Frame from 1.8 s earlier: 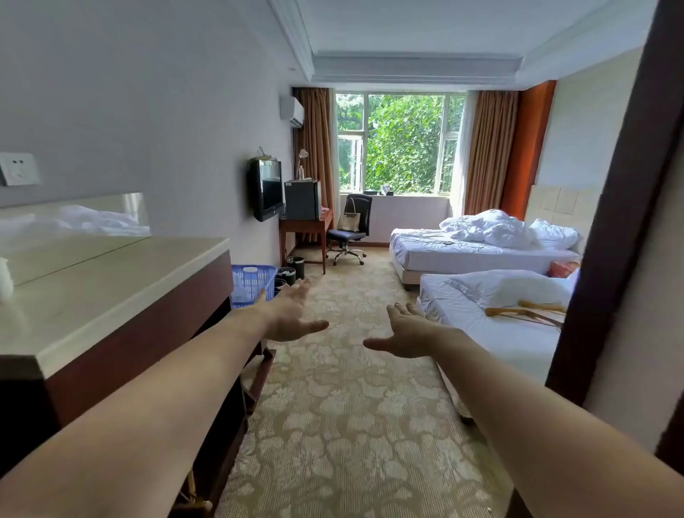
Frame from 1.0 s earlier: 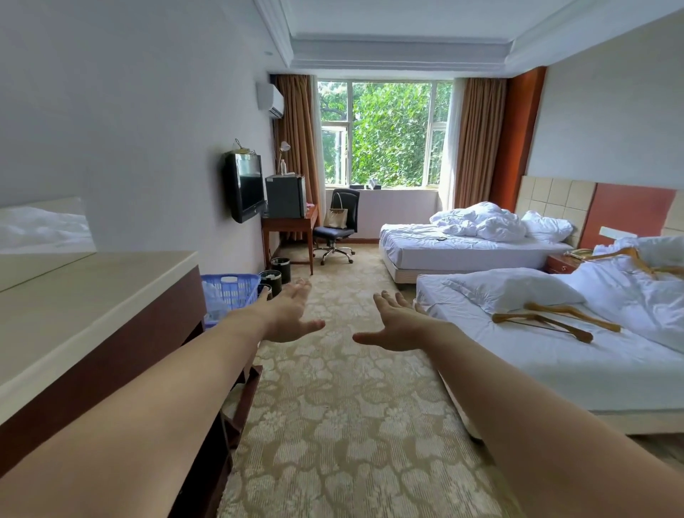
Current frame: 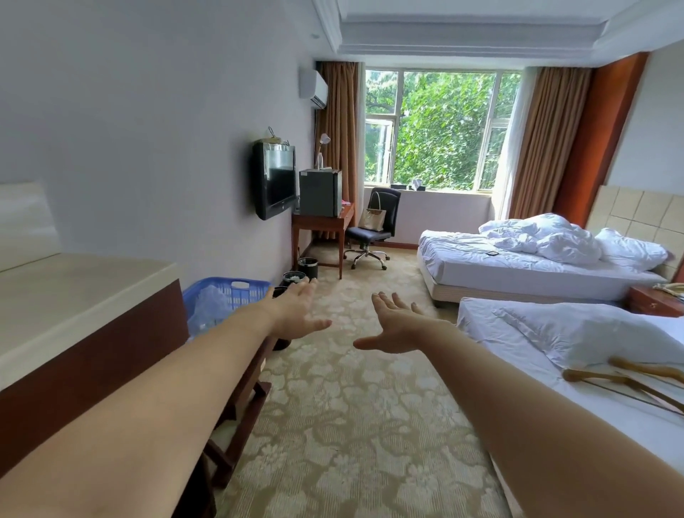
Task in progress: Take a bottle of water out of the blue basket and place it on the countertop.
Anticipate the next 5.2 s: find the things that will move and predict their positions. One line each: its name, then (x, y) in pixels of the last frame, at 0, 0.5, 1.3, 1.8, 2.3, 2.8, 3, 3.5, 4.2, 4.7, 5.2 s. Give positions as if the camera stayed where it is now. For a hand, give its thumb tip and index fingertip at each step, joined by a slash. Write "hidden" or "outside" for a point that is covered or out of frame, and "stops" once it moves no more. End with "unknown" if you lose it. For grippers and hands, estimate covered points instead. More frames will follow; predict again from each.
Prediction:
left hand: (332, 319)/(316, 276) (294, 273)/(285, 247) (299, 244)/(288, 225) (289, 238)/(277, 223) (263, 227)/(250, 214) (240, 229)/(225, 217) (237, 226)/(220, 216) (230, 230)/(209, 223) (210, 250)/(187, 247) (221, 283)/(200, 285) (225, 316)/(209, 319)
right hand: (354, 342)/(373, 289) (310, 285)/(328, 252) (313, 249)/(321, 226) (299, 244)/(304, 226) (271, 231)/(273, 214) (249, 232)/(249, 217) (245, 229)/(242, 215) (236, 233)/(226, 220) (216, 253)/(201, 244) (223, 285)/(210, 280) (235, 316)/(231, 316)

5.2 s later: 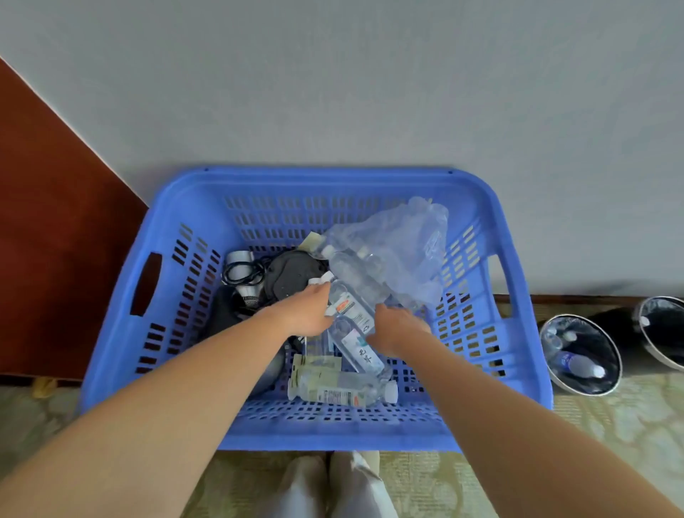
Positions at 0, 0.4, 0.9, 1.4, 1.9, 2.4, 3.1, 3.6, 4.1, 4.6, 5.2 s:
clear water bottle with white cap and blue-white label: (358, 349) (347, 339) (348, 339) (347, 321) (226, 169) hidden hidden hidden hidden hidden hidden
left hand: (338, 315)/(332, 276) (330, 322)/(319, 317) (342, 311)/(333, 313) (340, 277)/(333, 279) (194, 67)/(188, 67) unknown
right hand: (368, 334)/(382, 316) (338, 346)/(355, 320) (340, 330)/(357, 312) (335, 311)/(344, 285) (186, 149)/(207, 118) unknown

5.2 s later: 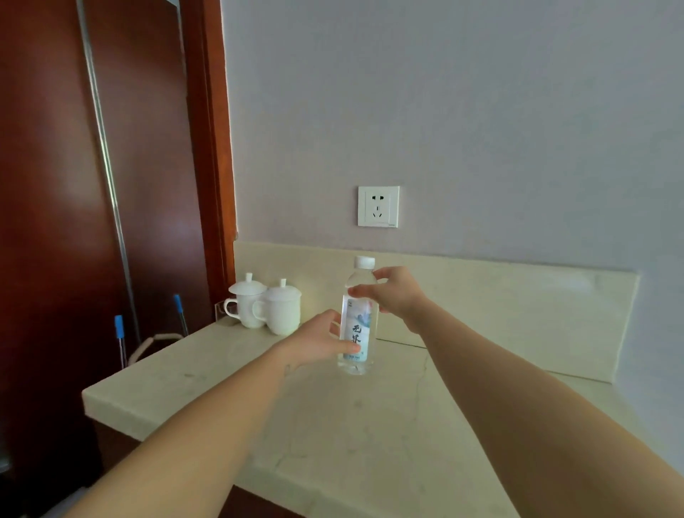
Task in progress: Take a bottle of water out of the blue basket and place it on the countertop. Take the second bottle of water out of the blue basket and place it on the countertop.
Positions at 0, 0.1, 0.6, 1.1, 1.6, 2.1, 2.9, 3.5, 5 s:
clear water bottle with white cap and blue-white label: (359, 318) (356, 318) (358, 303) stops
left hand: (359, 346)/(350, 326) (354, 345)/(347, 328) (358, 327)/(350, 310) (357, 329)/(351, 313) (358, 329)/(352, 313) (360, 302)/(358, 278) outside unknown
right hand: (347, 291)/(358, 287) (344, 292)/(358, 286) (349, 283)/(369, 271) (350, 288)/(364, 276) (351, 285)/(368, 275) (379, 290)/(400, 285) outside unknown

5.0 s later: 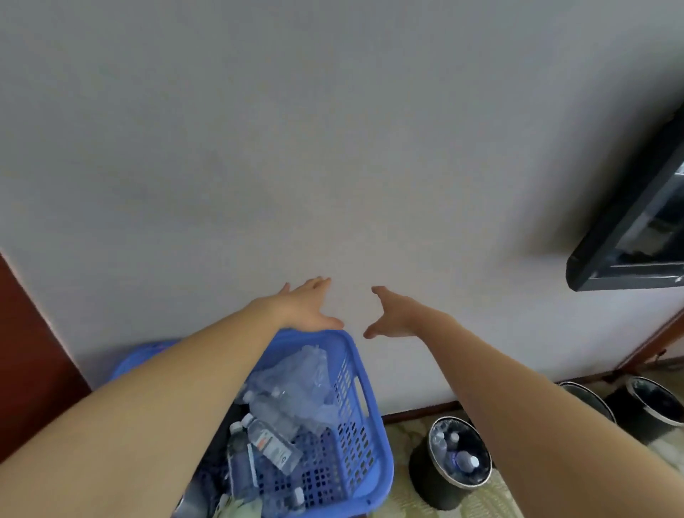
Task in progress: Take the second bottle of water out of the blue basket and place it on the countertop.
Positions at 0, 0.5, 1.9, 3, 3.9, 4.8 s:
clear water bottle with white cap and blue-white label: (242, 465) (242, 465) (237, 461) (97, 317) hidden hidden
left hand: (344, 322)/(328, 273) (289, 416)/(269, 382) (256, 461)/(230, 467) (105, 331)/(109, 314) unknown
right hand: (365, 335)/(376, 285) (318, 406)/(320, 375) (247, 463)/(251, 466) (72, 320)/(88, 310) unknown

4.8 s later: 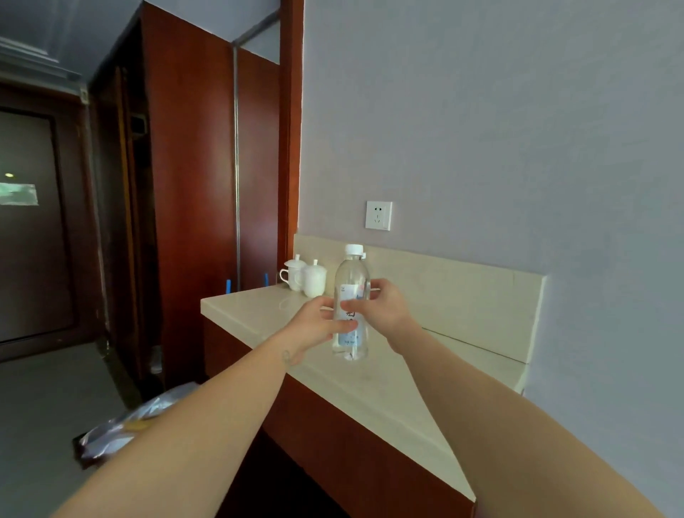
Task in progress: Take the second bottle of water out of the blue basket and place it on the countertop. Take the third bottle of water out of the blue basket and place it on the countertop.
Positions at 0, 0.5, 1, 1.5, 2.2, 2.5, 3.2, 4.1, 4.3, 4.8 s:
clear water bottle with white cap and blue-white label: (352, 303) (371, 294) (376, 289) (376, 288) stops
left hand: (357, 326)/(346, 309) (370, 308)/(367, 297) (371, 297)/(369, 287) (370, 294)/(367, 282) (366, 291)/(368, 282) (381, 292)/(382, 283) (569, 396)/(599, 365) unknown
right hand: (342, 305)/(360, 286) (360, 291)/(381, 281) (365, 283)/(386, 276) (363, 280)/(385, 279) (360, 284)/(389, 281) (383, 289)/(410, 286) (608, 425)/(679, 422) unknown

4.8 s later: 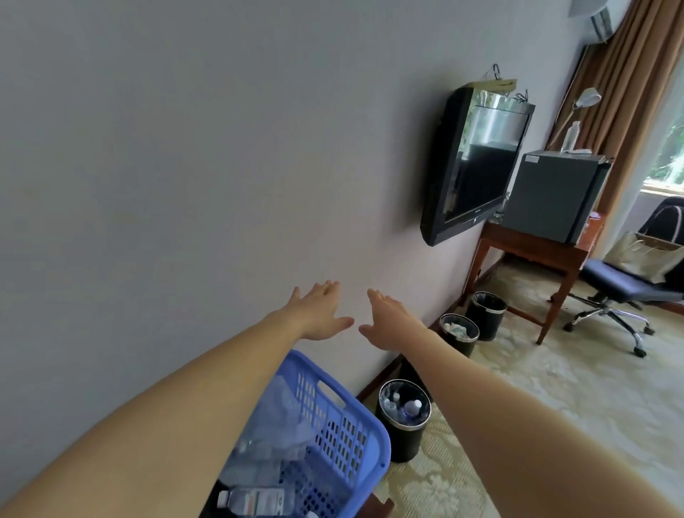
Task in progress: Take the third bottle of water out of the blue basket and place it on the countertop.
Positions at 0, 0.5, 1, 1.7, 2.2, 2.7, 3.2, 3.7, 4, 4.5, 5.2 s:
clear water bottle with orange-marked label: (258, 501) (258, 501) (258, 501) (255, 498) (251, 505) (230, 470) (148, 383) outside outside hidden hidden
left hand: (352, 316)/(336, 277) (295, 319)/(274, 292) (280, 400)/(246, 390) (267, 491)/(258, 504) (273, 477)/(262, 504) (254, 456)/(242, 470) (176, 377)/(154, 379) (47, 266)/(2, 283) outside unknown
right hand: (359, 325)/(371, 287) (307, 325)/(307, 295) (294, 388)/(280, 370) (283, 490)/(276, 477) (279, 515)/(272, 483) (246, 489)/(252, 461) (161, 413)/(157, 402) (17, 342)/(11, 303) outside unknown

